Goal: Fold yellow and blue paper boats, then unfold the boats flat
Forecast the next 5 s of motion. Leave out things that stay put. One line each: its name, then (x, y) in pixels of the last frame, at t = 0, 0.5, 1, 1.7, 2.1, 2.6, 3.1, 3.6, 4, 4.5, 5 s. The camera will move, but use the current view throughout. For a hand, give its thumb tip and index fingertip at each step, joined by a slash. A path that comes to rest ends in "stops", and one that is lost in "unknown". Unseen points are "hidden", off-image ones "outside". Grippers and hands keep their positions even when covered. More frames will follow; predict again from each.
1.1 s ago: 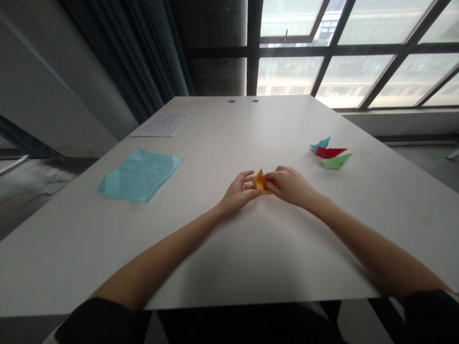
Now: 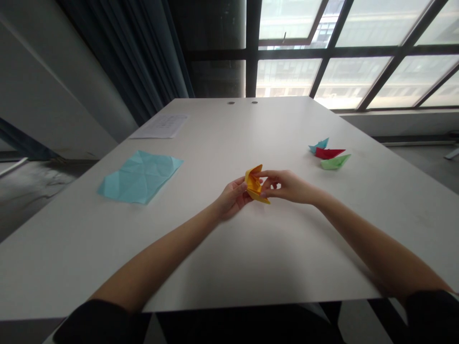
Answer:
left hand: (247, 183)/(258, 178) (252, 185)/(257, 174) (255, 186)/(260, 179) (247, 181)/(259, 180) (251, 185)/(260, 179) (257, 188)/(265, 181) (253, 194)/(261, 180) stops
right hand: (261, 194)/(251, 179) (259, 187)/(253, 177) (255, 188)/(257, 182) (262, 196)/(253, 188) (258, 191)/(253, 180) (257, 188)/(258, 182) (260, 189)/(256, 181) (262, 185)/(257, 188) (263, 188)/(258, 189) (262, 191)/(254, 190) (255, 196)/(256, 192)

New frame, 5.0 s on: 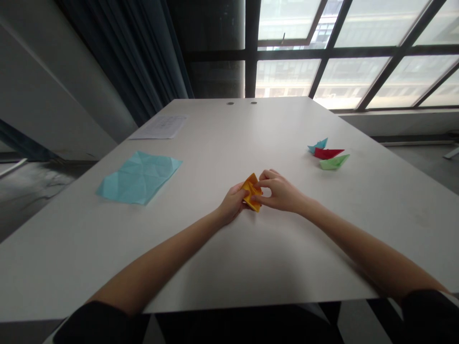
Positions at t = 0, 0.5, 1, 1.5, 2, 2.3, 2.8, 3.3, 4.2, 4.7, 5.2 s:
yellow paper boat: (252, 192) (256, 187) (250, 189) (249, 189) (252, 185) (250, 190) (253, 191) (253, 189) (254, 186) (258, 201) (257, 201)
left hand: (252, 193)/(257, 187) (249, 186)/(257, 183) (253, 188)/(255, 183) (257, 191)/(253, 190) (256, 191)/(254, 189) (258, 195)/(254, 194) (256, 189)/(255, 189) (249, 182)/(247, 190) (248, 183)/(246, 182) (241, 196)/(245, 195) (245, 199)/(251, 199)
right hand: (253, 198)/(254, 194) (261, 187)/(256, 187) (251, 191)/(248, 192) (256, 179)/(256, 169) (259, 182)/(259, 181) (257, 188)/(257, 188) (258, 188)/(259, 190) (261, 183)/(260, 186) (265, 188)/(261, 184) (266, 197)/(258, 191) (267, 204)/(263, 201)

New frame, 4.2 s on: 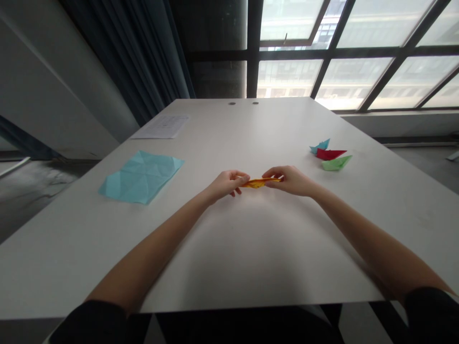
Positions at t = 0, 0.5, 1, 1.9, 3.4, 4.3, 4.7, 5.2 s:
yellow paper boat: (257, 183) (261, 197) (260, 197) (257, 199) (261, 193) (261, 197) (262, 197) (324, 181)
left hand: (251, 179)/(249, 179) (243, 192)/(248, 191) (248, 195)/(253, 196) (258, 205)/(256, 202) (260, 202)/(254, 188) (241, 215)/(243, 180) unknown
right hand: (268, 184)/(263, 180) (269, 193)/(261, 187) (269, 200)/(266, 197) (259, 201)/(258, 198) (275, 193)/(271, 186) (283, 206)/(277, 178) (281, 199)/(274, 195) (342, 180)/(337, 181)

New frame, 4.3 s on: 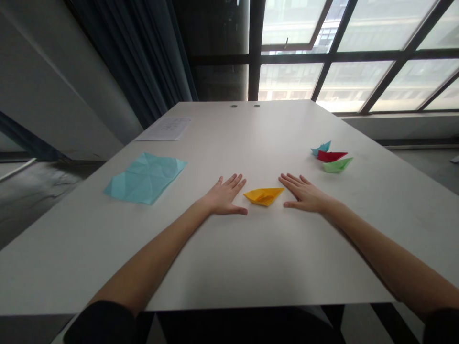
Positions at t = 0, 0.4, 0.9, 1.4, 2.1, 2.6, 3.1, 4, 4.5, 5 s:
yellow paper boat: (264, 197) (265, 196) (324, 183) (357, 173) (358, 172) (355, 175) (363, 176) stops
creased light blue paper sheet: (146, 178) (146, 178) (146, 178) (146, 178) (146, 178) (146, 178) (146, 178) (146, 178) (157, 172) (241, 195)
right hand: (285, 205)/(279, 179) (283, 198)/(277, 195) (340, 181)/(335, 182) (379, 175)/(376, 172) (379, 171)/(372, 168) (378, 170)/(373, 170) (384, 152)/(379, 148) unknown

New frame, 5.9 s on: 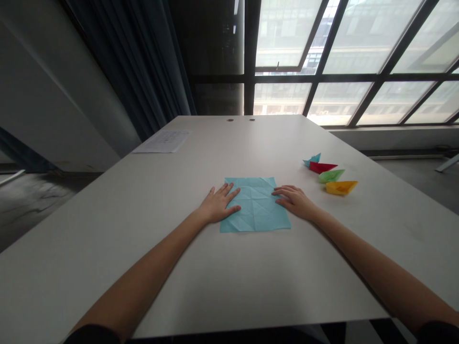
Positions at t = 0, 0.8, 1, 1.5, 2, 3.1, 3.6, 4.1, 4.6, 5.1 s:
creased light blue paper sheet: (254, 204) (255, 201) (258, 201) (259, 212) (259, 213) (256, 211) (258, 214) (256, 210) (257, 205) (259, 206)
right hand: (277, 200)/(272, 195) (278, 200)/(277, 189) (280, 200)/(280, 187) (285, 200)/(279, 201) (277, 204)/(271, 198) (259, 222)/(256, 199) (271, 228)/(269, 198) (273, 228)/(269, 194) (270, 206)/(268, 202) (269, 209)/(267, 202)

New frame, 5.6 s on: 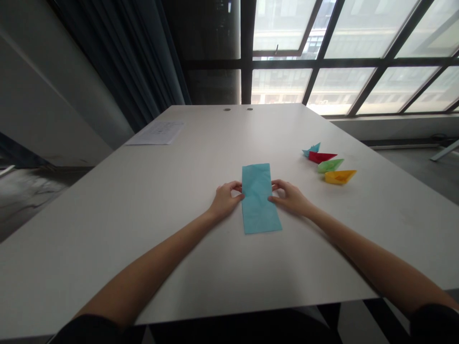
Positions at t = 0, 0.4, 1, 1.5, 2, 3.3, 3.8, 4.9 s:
creased light blue paper sheet: (258, 198) (260, 204) (257, 216) (260, 207) (256, 208) (261, 205) (259, 210) (250, 213)
left hand: (243, 195)/(246, 188) (244, 197)/(245, 197) (240, 204)/(244, 206) (255, 204)/(255, 197) (258, 216)/(253, 192) (255, 217)/(254, 195) (252, 212)/(255, 196) (249, 187)/(248, 174)
right hand: (269, 197)/(269, 186) (272, 198)/(270, 193) (274, 207)/(266, 208) (266, 203)/(258, 194) (264, 215)/(256, 195) (281, 218)/(267, 193) (272, 208)/(263, 195) (267, 211)/(260, 186)

